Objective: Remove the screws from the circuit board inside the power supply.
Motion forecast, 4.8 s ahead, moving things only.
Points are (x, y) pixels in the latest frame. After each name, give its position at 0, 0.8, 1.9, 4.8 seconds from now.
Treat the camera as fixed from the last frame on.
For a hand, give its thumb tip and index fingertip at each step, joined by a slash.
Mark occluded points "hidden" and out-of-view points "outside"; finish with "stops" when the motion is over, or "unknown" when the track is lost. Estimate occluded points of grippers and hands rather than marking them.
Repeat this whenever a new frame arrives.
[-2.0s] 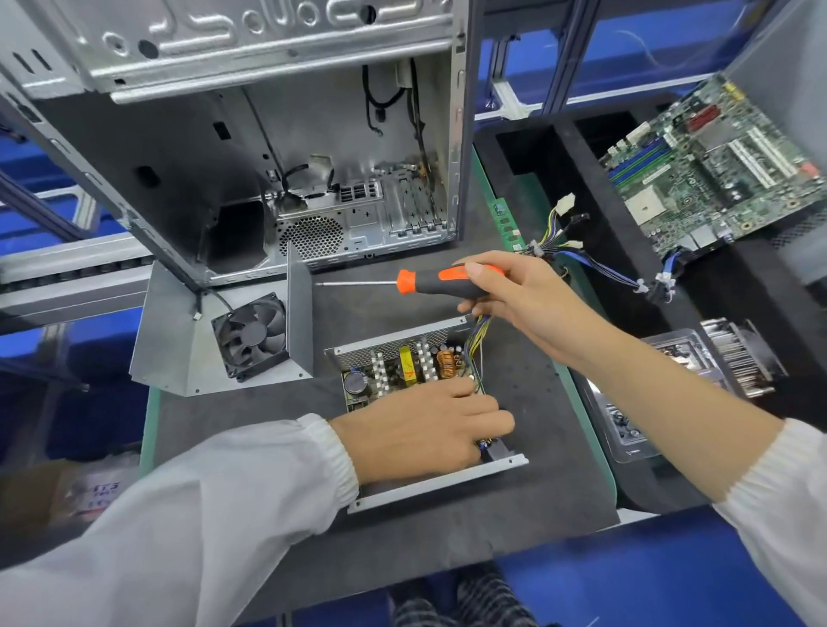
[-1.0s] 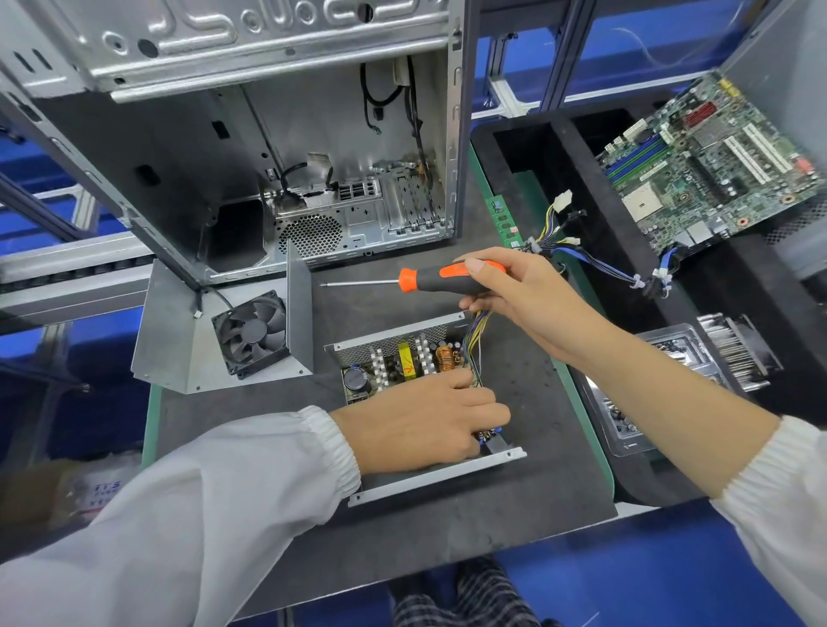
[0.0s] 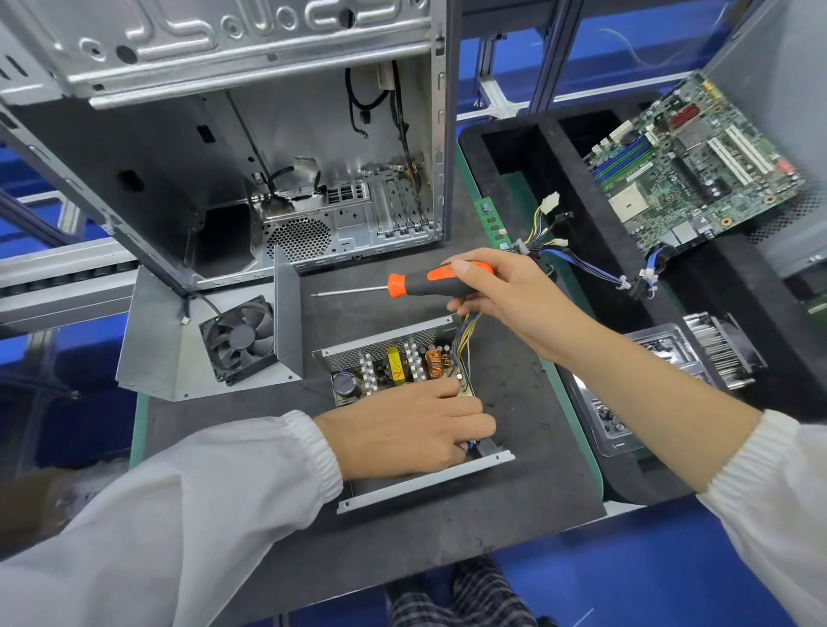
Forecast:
orange and black screwdriver: (410, 284) (410, 285) (442, 395) hidden
open power supply with circuit board: (408, 407) (409, 407) (402, 419) (402, 423)
left hand: (458, 426)/(430, 450) (453, 426)/(446, 446) (419, 409)/(428, 398) (457, 450)/(453, 441)
right hand: (457, 266)/(445, 270) (458, 264)/(445, 270) (410, 351)/(425, 356) unknown

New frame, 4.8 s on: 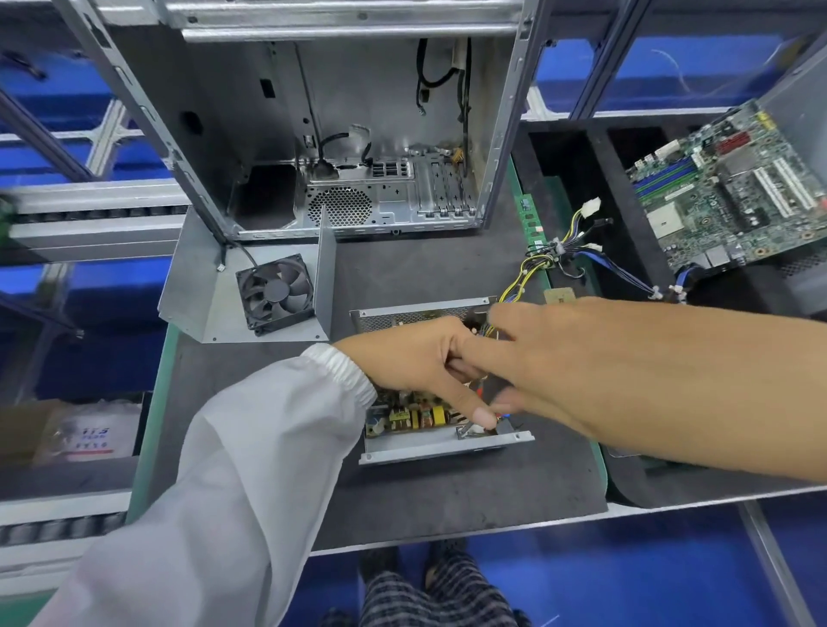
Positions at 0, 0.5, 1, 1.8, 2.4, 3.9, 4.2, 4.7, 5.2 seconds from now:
orange and black screwdriver: hidden hidden (512, 374) (495, 391) (511, 352) (652, 252) (632, 326) (595, 346) (585, 352)
open power supply with circuit board: (437, 385) (437, 386) (436, 386) (436, 389) (438, 386) (454, 391) (449, 382) stops
left hand: (483, 421)/(486, 408) (494, 423)/(474, 408) (498, 426)/(491, 407) (480, 411)/(466, 402) (430, 372)/(442, 377) (415, 289)/(434, 298) (489, 301)/(476, 340) (490, 295)/(489, 344) (484, 295)/(489, 344)

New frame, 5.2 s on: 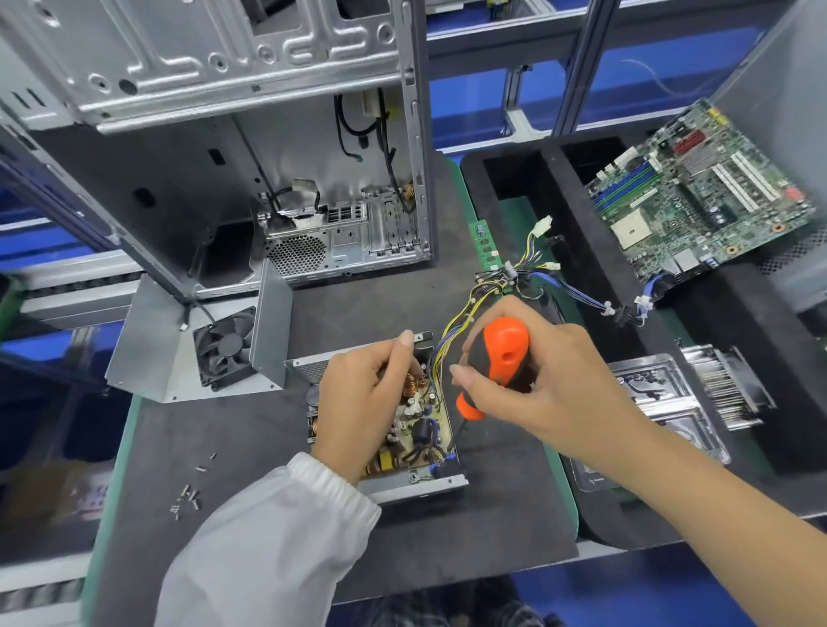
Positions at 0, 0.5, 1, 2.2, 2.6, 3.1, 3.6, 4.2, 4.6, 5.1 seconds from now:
orange and black screwdriver: (481, 388) (472, 399) (455, 428) (430, 429) (439, 428) (442, 431) (452, 418) (461, 436) (455, 441) (449, 435)
open power supply with circuit board: (380, 421) (378, 423) (371, 430) (357, 436) stops
left hand: (406, 332)/(418, 381) (411, 334)/(423, 378) (464, 442)/(418, 444) (472, 435)/(415, 438) (478, 433)/(426, 454) (481, 433)/(406, 442) (487, 442)/(479, 439) (505, 451)/(509, 422) (492, 441)/(496, 423) (487, 441)/(477, 425)
right hand: (448, 374)/(477, 359) (436, 395)/(465, 372) (442, 458)/(423, 424) (465, 440)/(420, 408) (475, 408)/(435, 373) (473, 438)/(429, 396) (428, 456)/(452, 382) (463, 392)/(477, 366) (443, 408)/(471, 378) (463, 435)/(434, 384)

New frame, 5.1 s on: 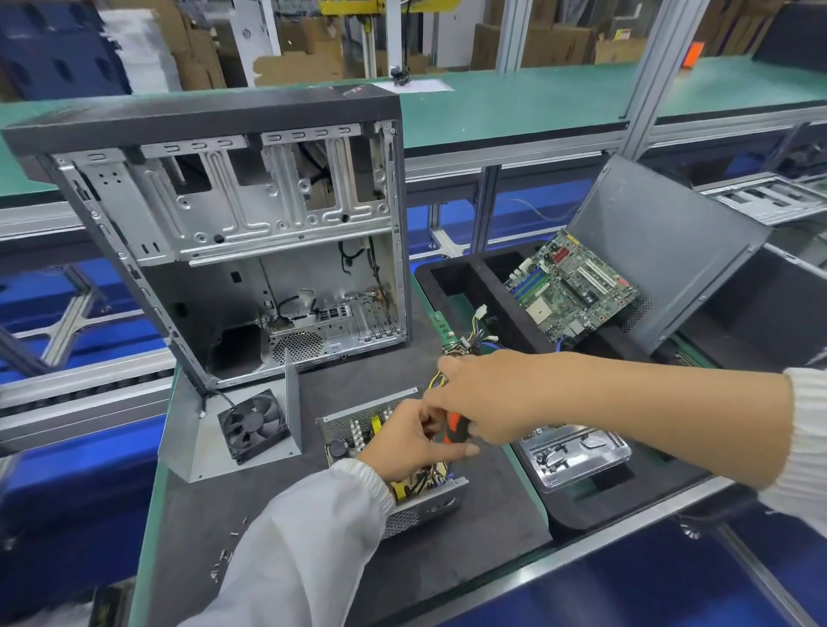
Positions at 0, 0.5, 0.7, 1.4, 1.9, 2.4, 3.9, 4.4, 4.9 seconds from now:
orange and black screwdriver: (456, 432) (456, 425) (452, 434) (466, 433) (475, 380) (494, 366) (481, 382) (484, 383) (491, 378)
open power supply with circuit board: (385, 462) (385, 462) (385, 462) (385, 462) (390, 461) (386, 457) (386, 456) (385, 457) (410, 439)
left hand: (477, 443)/(469, 432) (471, 441)/(471, 428) (475, 441)/(480, 428) (479, 446)/(469, 434) (400, 393)/(409, 416) (441, 460)/(438, 446) (437, 449)/(439, 453) (446, 460)/(439, 454) (426, 354)/(438, 358)
right hand: (466, 427)/(441, 403) (454, 451)/(437, 400) (450, 406)/(450, 392) (445, 417)/(463, 394) (456, 357)/(469, 359) (488, 338)/(505, 345) (466, 356)/(489, 359) (467, 356)/(491, 361) (473, 358)/(491, 352)

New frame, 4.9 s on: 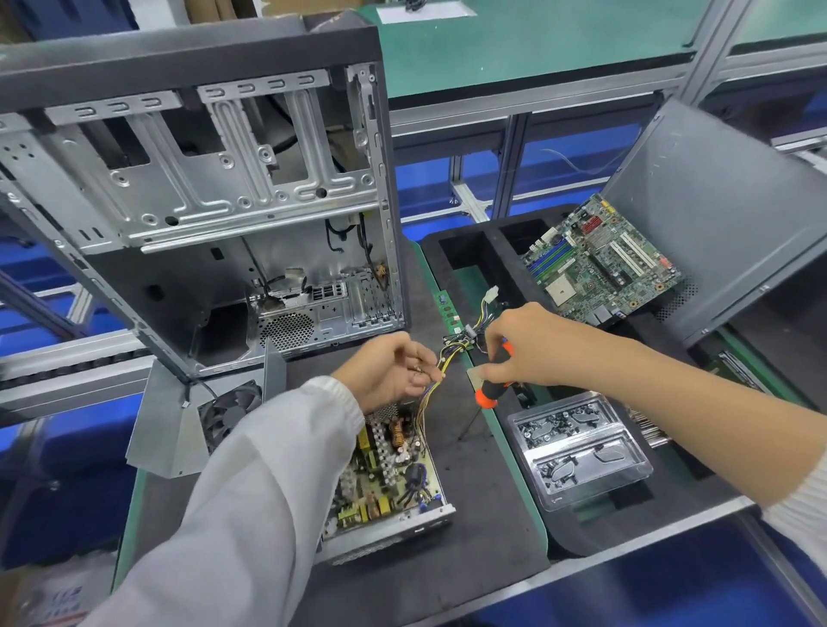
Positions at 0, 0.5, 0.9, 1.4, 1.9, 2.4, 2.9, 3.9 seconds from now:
orange and black screwdriver: (490, 392) (493, 380) (468, 346) (440, 362) (452, 359) (430, 359) (422, 361) (415, 361)
multicolored power cable bundle: (465, 336) (467, 337) (399, 307) (413, 326) (414, 329) (325, 349) (333, 355) (345, 349)
left hand: (418, 355)/(430, 363) (450, 372)/(428, 366) (393, 354)/(377, 372) (403, 382)/(410, 384) (402, 388)/(415, 380) (345, 382)/(329, 409) (347, 383)/(327, 404) (355, 379)/(332, 398)
right hand: (469, 368)/(492, 360) (474, 369)/(489, 360) (452, 331)/(478, 327) (423, 351)/(446, 345) (434, 347)/(463, 354) (409, 341)/(431, 332) (400, 350)/(421, 335) (388, 368)/(408, 346)

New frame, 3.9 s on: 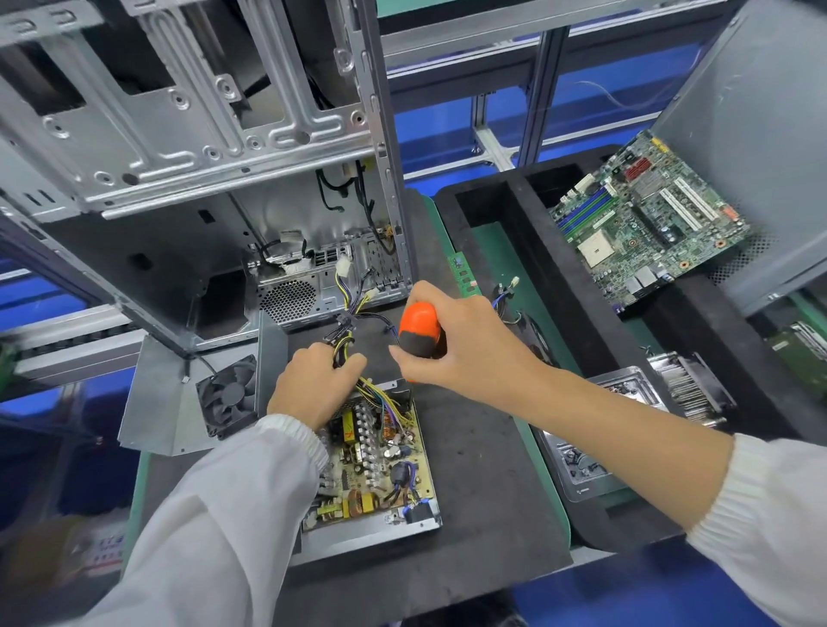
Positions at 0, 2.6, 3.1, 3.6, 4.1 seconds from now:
orange and black screwdriver: (417, 343) (404, 380) (406, 388) hidden hidden
left hand: (357, 356)/(331, 377) (411, 391)/(412, 368) (413, 396)/(414, 379) (414, 397)/(416, 380) (407, 390)/(402, 378)
right hand: (386, 351)/(409, 324) (386, 340)/(395, 325) (386, 340)/(388, 331) (391, 359)/(365, 343) (381, 389)/(348, 342)

